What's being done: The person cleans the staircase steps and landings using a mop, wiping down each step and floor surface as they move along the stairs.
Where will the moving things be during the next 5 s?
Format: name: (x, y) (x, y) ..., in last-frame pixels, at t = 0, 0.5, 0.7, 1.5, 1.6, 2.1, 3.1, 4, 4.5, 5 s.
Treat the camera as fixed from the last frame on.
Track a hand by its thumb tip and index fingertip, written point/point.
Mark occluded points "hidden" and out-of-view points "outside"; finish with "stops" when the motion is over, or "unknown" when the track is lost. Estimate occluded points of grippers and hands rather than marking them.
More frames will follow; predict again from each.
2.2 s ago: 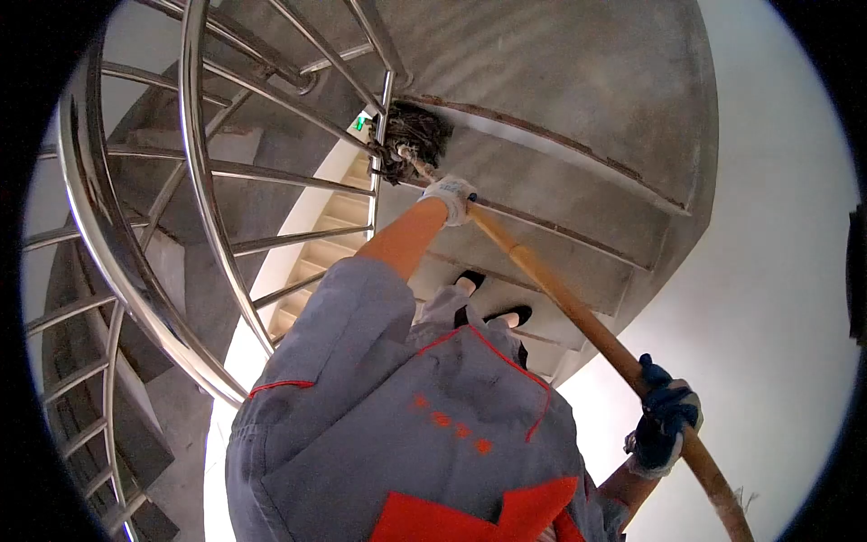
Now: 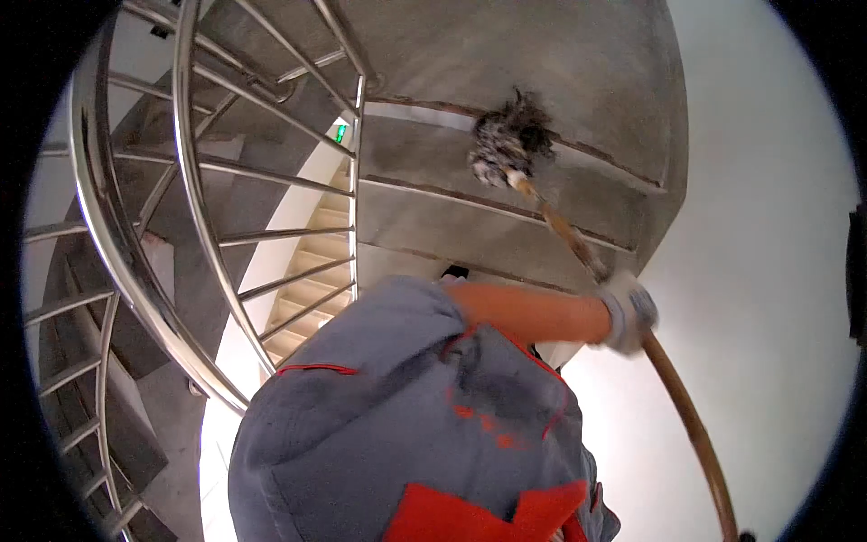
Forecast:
string mop with bamboo handle: (603, 278) (427, 187) (450, 172) (677, 276) (697, 295) (631, 253) (620, 281) (536, 286) (480, 289) (413, 241)
left hand: (612, 310)/(603, 309) (403, 170)/(402, 158) (415, 165)/(415, 152) (665, 258)/(660, 255) (684, 289)/(679, 284) (614, 240)/(610, 234) (570, 247)/(571, 237) unknown

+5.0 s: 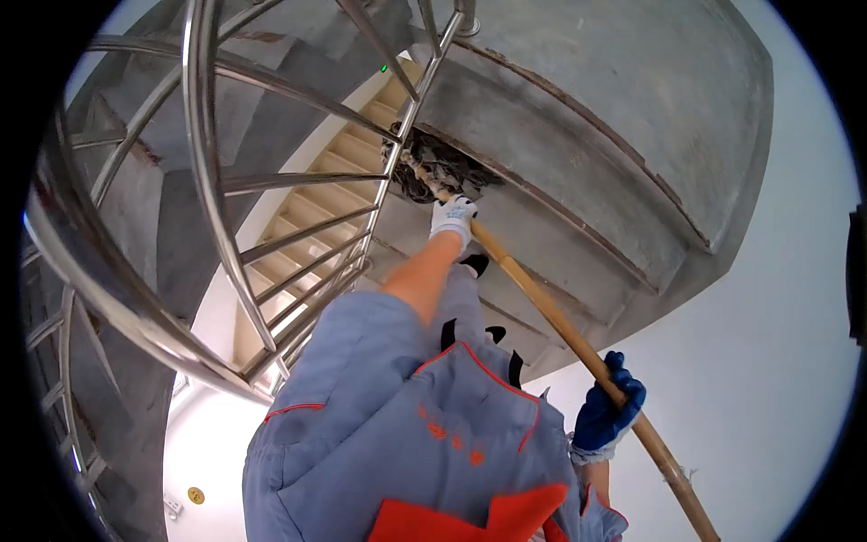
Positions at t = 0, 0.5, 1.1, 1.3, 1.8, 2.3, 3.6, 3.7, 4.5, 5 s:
string mop with bamboo handle: (504, 260) (544, 331) (587, 425) (601, 431) (599, 479) (604, 459) (567, 439) (571, 442) (533, 429) (509, 419)
left hand: (467, 226)/(472, 217) (507, 282)/(500, 272) (572, 362)/(569, 356) (595, 381)/(594, 373) (596, 471)/(596, 465) (602, 430)/(603, 425) (561, 394)/(561, 389) (566, 397)/(567, 392) unknown
right hand: (646, 396)/(629, 387) (660, 434)/(648, 431) (620, 528)/(617, 519) (614, 533)/(609, 526) outside outside (594, 524)/(585, 525) (594, 528)/(584, 528) unknown

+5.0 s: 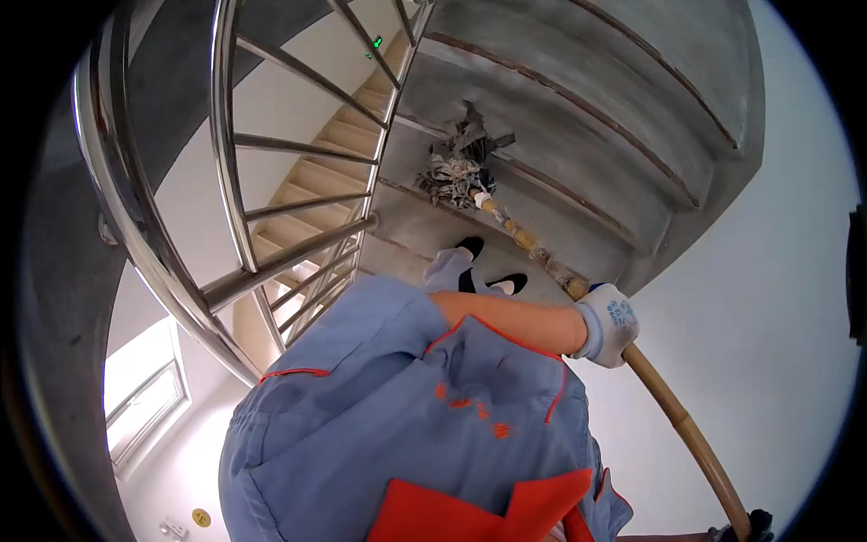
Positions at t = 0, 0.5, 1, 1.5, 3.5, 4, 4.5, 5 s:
string mop with bamboo handle: (577, 289) (569, 298) (561, 224) (549, 222) (636, 415) (618, 397) (591, 371) (632, 365)
left hand: (617, 353)/(608, 343) (623, 345)/(612, 334) (544, 226)/(540, 218) (526, 218)/(524, 210) (619, 407)/(618, 404) unknown

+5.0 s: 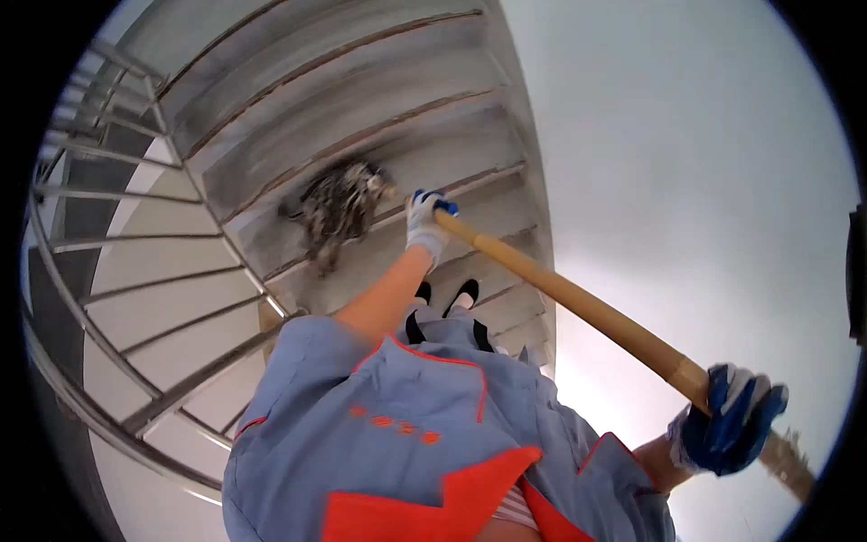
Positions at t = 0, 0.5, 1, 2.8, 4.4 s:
string mop with bamboo handle: (485, 244) hidden hidden (506, 285) (468, 291)

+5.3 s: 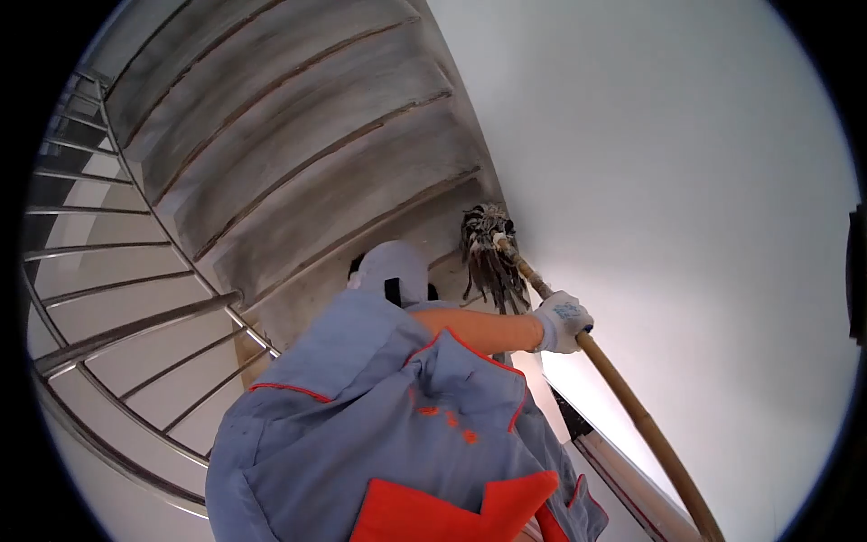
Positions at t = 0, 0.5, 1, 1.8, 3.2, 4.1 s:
string mop with bamboo handle: hidden hidden (274, 322) (564, 206) (380, 254) (471, 393)

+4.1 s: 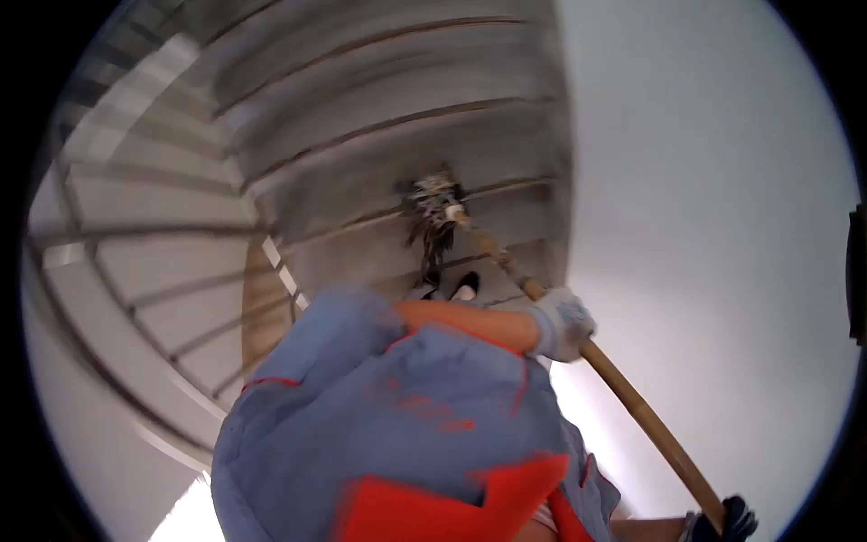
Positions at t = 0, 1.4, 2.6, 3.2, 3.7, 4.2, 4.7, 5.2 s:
string mop with bamboo handle: (588, 350) (346, 280) (406, 244) (564, 323) (563, 394) (565, 405) (493, 335) (532, 340)
left hand: (575, 346)/(569, 340) (360, 276)/(360, 261) (399, 243)/(396, 227) (569, 307)/(573, 295) (560, 392)/(560, 386) (557, 398)/(557, 391) (433, 296)/(432, 288) (502, 287)/(505, 282)
right hand: (747, 535)/(739, 536) (406, 333)/(403, 325) (499, 271)/(488, 268) (605, 432)/(599, 426) outside outside/(627, 539) (610, 401)/(603, 395) (591, 432)/(587, 427)

